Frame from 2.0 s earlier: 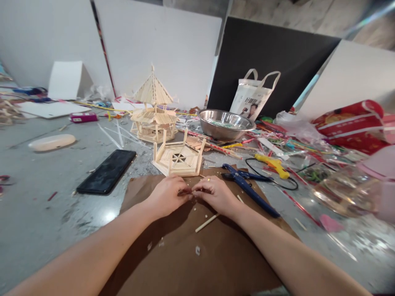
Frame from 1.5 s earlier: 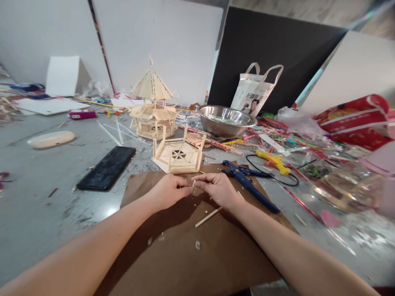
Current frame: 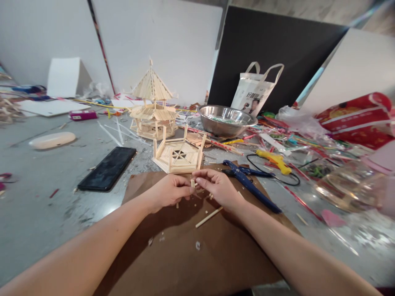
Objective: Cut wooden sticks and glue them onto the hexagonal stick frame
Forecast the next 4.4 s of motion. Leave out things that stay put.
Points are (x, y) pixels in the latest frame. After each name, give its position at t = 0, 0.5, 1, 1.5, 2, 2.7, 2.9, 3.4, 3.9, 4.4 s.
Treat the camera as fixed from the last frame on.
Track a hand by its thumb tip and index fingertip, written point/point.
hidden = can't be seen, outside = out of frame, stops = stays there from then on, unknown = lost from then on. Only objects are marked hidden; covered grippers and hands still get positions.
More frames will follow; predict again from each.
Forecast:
long thin wooden stick: (177, 204) (177, 203) (191, 186) (190, 187) (188, 185) (187, 182) (187, 182) (187, 182) hidden hidden
short wooden stick piece: (193, 183) (199, 183) (205, 186) stops
left hand: (196, 189)/(191, 198) (195, 188)/(194, 195) (186, 189)/(186, 187) (182, 188)/(184, 189) (181, 185)/(182, 187) (180, 184)/(181, 184) (179, 183)/(181, 183) (188, 188)/(187, 186) (195, 196)/(191, 195) (198, 195)/(192, 193)
right hand: (197, 179)/(193, 175) (200, 181)/(200, 179) (210, 178)/(206, 178) (209, 179)/(208, 181) (210, 177)/(210, 178) (207, 185)/(207, 187) (209, 183)/(209, 185) (197, 194)/(198, 194) (226, 194)/(226, 196) (215, 187)/(214, 189)

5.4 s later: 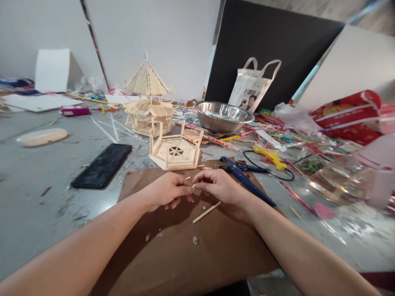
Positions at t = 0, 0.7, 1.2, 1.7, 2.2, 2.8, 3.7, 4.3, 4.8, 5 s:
short wooden stick piece: (202, 181) (202, 181) (202, 181) (202, 181) (202, 181) (202, 181) (202, 181) (198, 183) (200, 171) (197, 168)
short wooden stick piece: hidden (191, 180) (190, 174) (190, 175) (190, 175) (189, 176) hidden hidden (160, 178) hidden
short wooden stick piece: hidden (239, 195) (199, 175) (194, 175) (193, 175) (193, 177) hidden hidden hidden hidden
left hand: (196, 189)/(194, 196) (195, 185)/(189, 191) (195, 180)/(194, 186) (196, 181)/(196, 187) (195, 180)/(194, 187) (196, 182)/(194, 190) (157, 171)/(152, 177) (158, 174)/(154, 176) (160, 170)/(157, 175) (179, 167)/(177, 173)
right hand: (194, 186)/(192, 185) (240, 193)/(245, 198) (200, 176)/(200, 176) (193, 177)/(193, 178) (191, 188)/(186, 168) (191, 189)/(185, 173) (214, 167)/(211, 170) (202, 183)/(204, 185) (204, 173)/(200, 172) (200, 172)/(193, 165)

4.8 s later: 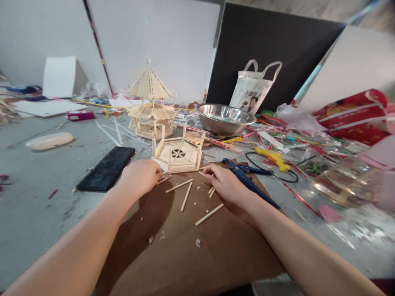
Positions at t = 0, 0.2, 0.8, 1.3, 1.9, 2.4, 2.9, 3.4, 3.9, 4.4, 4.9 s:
short wooden stick piece: (202, 173) (199, 171) (195, 174) (196, 177) (195, 178) hidden hidden hidden hidden hidden hidden
short wooden stick piece: hidden hidden hidden hidden hidden hidden hidden hidden hidden (184, 168) (191, 174)
left hand: (163, 173)/(159, 177) (181, 170)/(179, 176) (195, 178)/(195, 184) (196, 183)/(196, 189) (196, 184)/(194, 188) (178, 182)/(177, 185) (193, 190)/(191, 193) (169, 174)/(164, 179) (162, 176)/(159, 180) (187, 173)/(185, 176) (194, 179)/(193, 184)
right hand: (206, 175)/(203, 174) (202, 174)/(195, 167) (195, 179)/(194, 170) (196, 179)/(196, 175) (197, 176)/(197, 173) (220, 168)/(219, 169) (194, 185)/(195, 186) (214, 173)/(216, 178) (220, 175)/(216, 176) (214, 172)/(213, 174) (195, 179)/(193, 172)

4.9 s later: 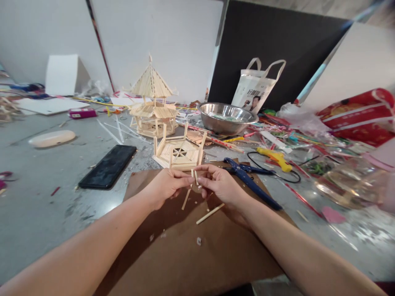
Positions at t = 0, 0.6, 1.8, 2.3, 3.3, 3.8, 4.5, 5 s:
short wooden stick piece: (192, 173) (189, 174) (194, 180) (193, 181) (161, 178) (161, 178) (161, 178) hidden
left hand: (196, 179)/(195, 183) (191, 180)/(189, 186) (196, 187)/(194, 193) (199, 188)/(196, 194) (158, 178)/(154, 179) (160, 170)/(152, 176) (159, 170)/(155, 174) (168, 169)/(166, 173)
right hand: (197, 178)/(194, 171) (195, 192)/(193, 193) (197, 177)/(197, 176) (194, 179)/(197, 178) (223, 166)/(220, 166) (222, 166)/(218, 166) unknown

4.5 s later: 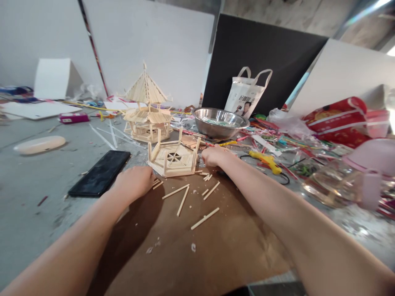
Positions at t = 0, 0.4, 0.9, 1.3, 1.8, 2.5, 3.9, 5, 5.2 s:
blue cutting pliers: (238, 181) (238, 181) (238, 181) (238, 181) (238, 177) (246, 157) (261, 157) (225, 162) (217, 167)
long thin wooden stick: (175, 192) (175, 192) (181, 189) (183, 191) (182, 189) (169, 174) (168, 170) (202, 197) (186, 180)
left hand: (154, 175)/(149, 179) (163, 174)/(160, 178) (177, 193)/(174, 194) (174, 190)/(173, 193) (174, 188)/(172, 191) (168, 176)/(163, 175) (170, 175)/(162, 177) (201, 200)/(190, 209) (189, 183)/(175, 198)

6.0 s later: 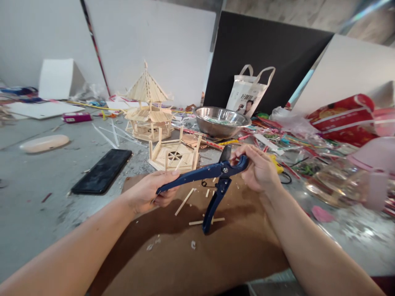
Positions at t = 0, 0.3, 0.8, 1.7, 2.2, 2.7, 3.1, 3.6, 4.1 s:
blue cutting pliers: (216, 176) (216, 174) (215, 156) (237, 154) (230, 157) (225, 161) (220, 162) (212, 168) (217, 165)
long thin wooden stick: (178, 165) (178, 165) (172, 158) (158, 157) (162, 168) (165, 178) (179, 172) (191, 177) (198, 177)
pale wooden stick: hidden hidden (220, 220) (217, 209) (217, 209) (222, 211) (243, 224) (245, 232) (245, 232)
left hand: (179, 174)/(170, 187) (178, 172)/(168, 185) (172, 166)/(167, 186) (161, 168)/(158, 175) (160, 180)/(154, 182) (161, 181)/(155, 185) (185, 180)/(187, 182) (197, 185)/(197, 187) (195, 182)/(195, 188)
right hand: (246, 147)/(244, 154) (267, 144)/(269, 152) (225, 189)/(205, 165) (231, 157)/(229, 150) (223, 164)/(219, 157) (217, 169)/(214, 162) (208, 175)/(206, 168) (200, 182)/(201, 176) (203, 175)/(206, 170)

